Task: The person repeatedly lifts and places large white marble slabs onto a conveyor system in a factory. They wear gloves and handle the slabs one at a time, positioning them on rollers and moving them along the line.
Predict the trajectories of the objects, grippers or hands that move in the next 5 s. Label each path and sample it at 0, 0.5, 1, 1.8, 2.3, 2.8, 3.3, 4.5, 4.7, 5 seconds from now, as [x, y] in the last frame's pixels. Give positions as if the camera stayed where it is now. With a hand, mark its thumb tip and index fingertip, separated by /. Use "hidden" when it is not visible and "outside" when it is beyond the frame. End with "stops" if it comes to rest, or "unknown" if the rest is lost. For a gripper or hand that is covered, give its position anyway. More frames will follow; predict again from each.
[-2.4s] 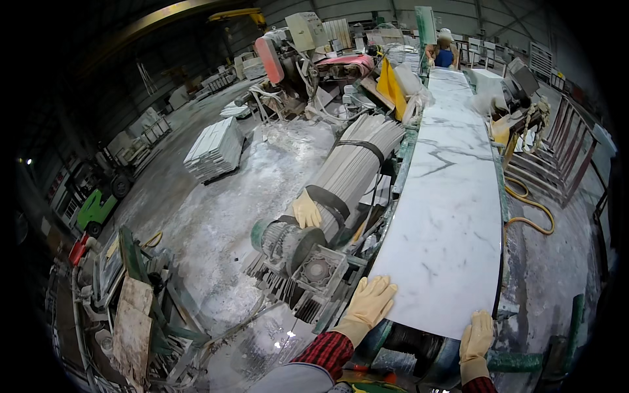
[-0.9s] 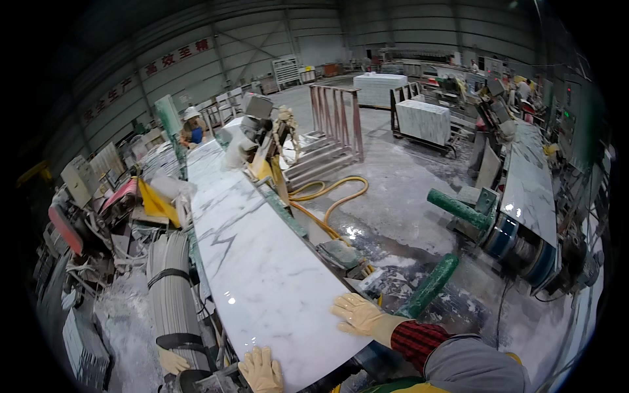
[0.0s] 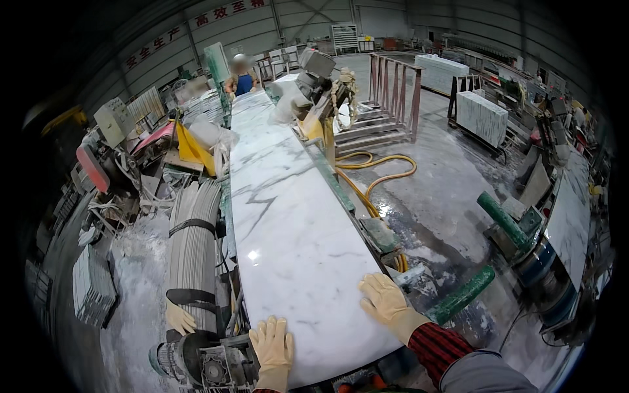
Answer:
white marble slab with faint veins: [310, 303] [316, 305] [318, 305] [321, 306] [322, 311] [321, 315] [327, 321] [332, 330] stops
left hand: [290, 337]/[282, 322] [290, 340]/[283, 324] [291, 342]/[283, 327] [290, 343]/[281, 327] [291, 346]/[282, 331] [288, 345]/[281, 330] [289, 344]/[281, 329] [286, 351]/[283, 337] stops
right hand: [364, 302]/[362, 287] [367, 303]/[365, 288] [368, 304]/[366, 290] [367, 306]/[366, 292] [368, 308]/[366, 294] [379, 327]/[379, 312] [394, 352]/[394, 338] [398, 358]/[398, 345] stops

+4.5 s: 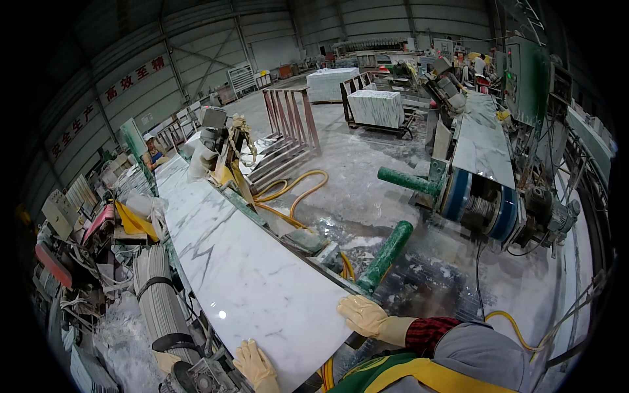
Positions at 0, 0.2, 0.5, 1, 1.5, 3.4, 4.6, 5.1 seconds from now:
white marble slab with faint veins: [282, 318] [283, 319] [285, 319] [286, 320] [287, 320] [287, 321] [297, 332] [309, 326]
left hand: [258, 352]/[251, 342] [259, 353]/[252, 343] [260, 354]/[253, 344] [261, 357]/[254, 348] [264, 359]/[256, 350] [276, 368]/[266, 358] [262, 351]/[251, 338] [241, 301]/[237, 299]
right hand: [349, 322]/[341, 310] [350, 322]/[342, 310] [351, 323]/[343, 311] [353, 326]/[347, 313] [357, 326]/[350, 317] [373, 335]/[365, 324] [370, 350]/[381, 359] [368, 353]/[372, 361]

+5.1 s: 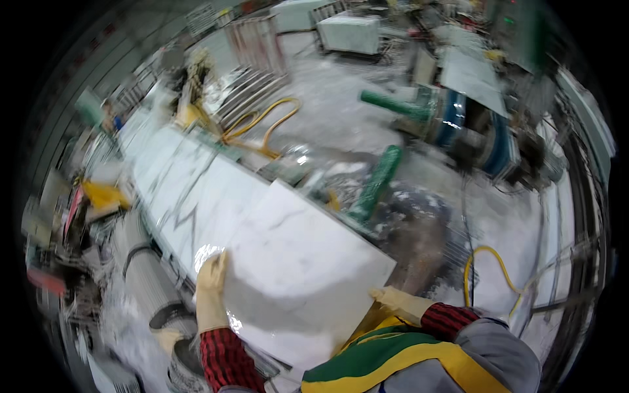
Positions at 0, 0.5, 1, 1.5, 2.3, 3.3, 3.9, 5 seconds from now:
white marble slab with faint veins: [301, 270] [299, 266] [379, 185] [451, 164] [462, 149] [465, 126] [465, 127] [465, 118]
left hand: [223, 255]/[218, 254] [209, 263]/[203, 257] [272, 198]/[274, 222] [389, 154]/[385, 168] [420, 130]/[418, 142] [422, 116]/[418, 119] [422, 114]/[414, 116] [448, 108]/[449, 102]
right hand: [366, 292]/[370, 300] [354, 303]/[351, 302] [446, 210]/[442, 207] [490, 158]/[491, 162] [502, 179]/[495, 188] [498, 158]/[495, 166] [497, 161]/[494, 169] [482, 115]/[488, 106]

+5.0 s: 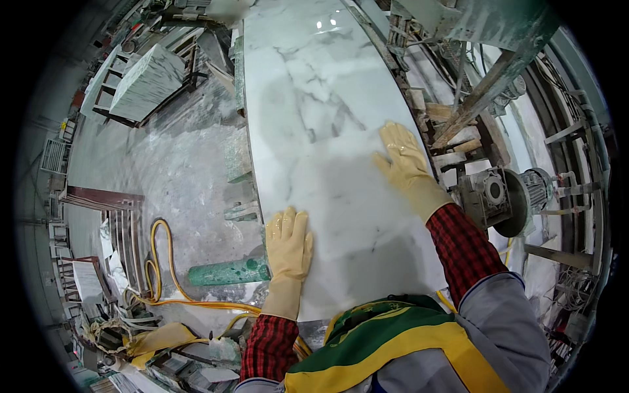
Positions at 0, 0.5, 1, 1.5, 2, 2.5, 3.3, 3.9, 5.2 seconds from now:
white marble slab with faint veins: [349, 224] [347, 207] [354, 214] [359, 246] [371, 283] [360, 304] [357, 273] [350, 270] [351, 272]
left hand: [308, 235]/[302, 213] [308, 231]/[302, 210] [304, 226]/[299, 204] [314, 231]/[305, 213] [314, 283]/[314, 268] [300, 294]/[298, 283] [329, 347]/[327, 339] [325, 340]/[319, 333] outside
right hand: [378, 157]/[383, 127] [374, 139]/[379, 112] [367, 136]/[374, 110] [370, 236]/[373, 207] [400, 258]/[403, 233] [415, 249]/[418, 229] [294, 276]/[280, 260] [315, 265]/[299, 252] [340, 247]/[320, 236]

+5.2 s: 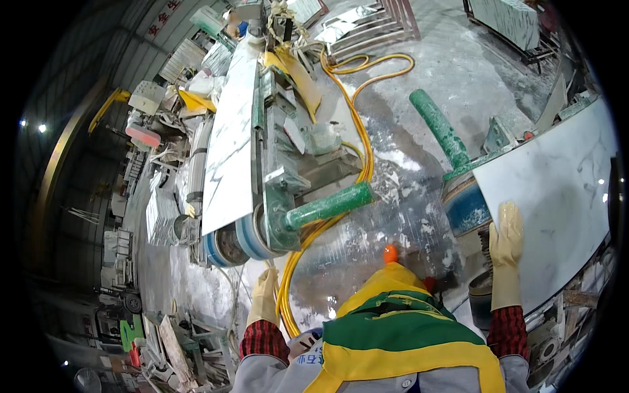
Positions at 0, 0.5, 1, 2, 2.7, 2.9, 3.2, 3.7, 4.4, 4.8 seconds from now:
white marble slab with faint veins: [545, 216] [545, 210] [533, 190] stops
white marble slab with bold zigzag veins: [228, 192] [228, 192] [228, 192] [228, 202] [227, 200] [227, 200] [230, 200] stops
left hand: [271, 267]/[275, 266] [264, 285]/[268, 284] [245, 298]/[250, 297] [221, 262]/[211, 252] [224, 216]/[220, 204] [223, 217]/[219, 205] [224, 217]/[220, 206] [224, 220]/[220, 209] stops
right hand: [497, 225]/[505, 205] [511, 222]/[522, 202] [407, 238]/[419, 227] [253, 206]/[249, 187] [258, 196]/[252, 181] [259, 189]/[254, 175] [258, 188]/[255, 174] [257, 190]/[253, 176] stops

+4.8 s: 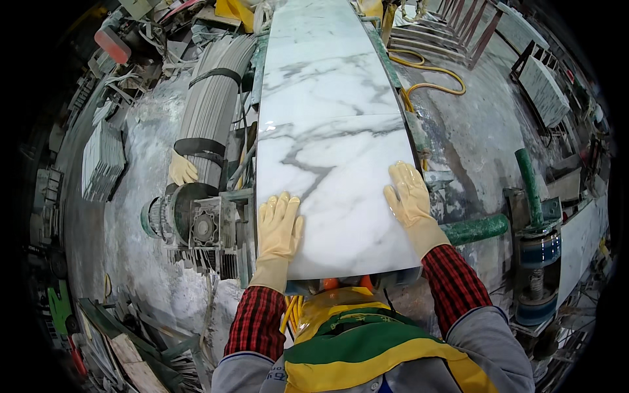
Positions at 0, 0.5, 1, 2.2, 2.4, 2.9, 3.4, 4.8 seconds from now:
white marble slab with bold zigzag veins: [336, 195] [338, 199] [339, 203] [336, 207] [338, 209] [338, 210] [341, 214] [340, 227]
left hand: [299, 219]/[294, 198] [300, 222]/[295, 202] [296, 222]/[295, 207] [297, 231]/[295, 215] [297, 232]/[296, 216] [298, 233]/[296, 219] [297, 239]/[295, 224] [301, 194]/[304, 173]
right hand: [389, 189]/[394, 168] [390, 192]/[394, 171] [390, 196]/[395, 174] [388, 204]/[395, 182] [389, 205]/[395, 184] [391, 211]/[397, 190] [406, 281]/[407, 265] [374, 296]/[371, 298]

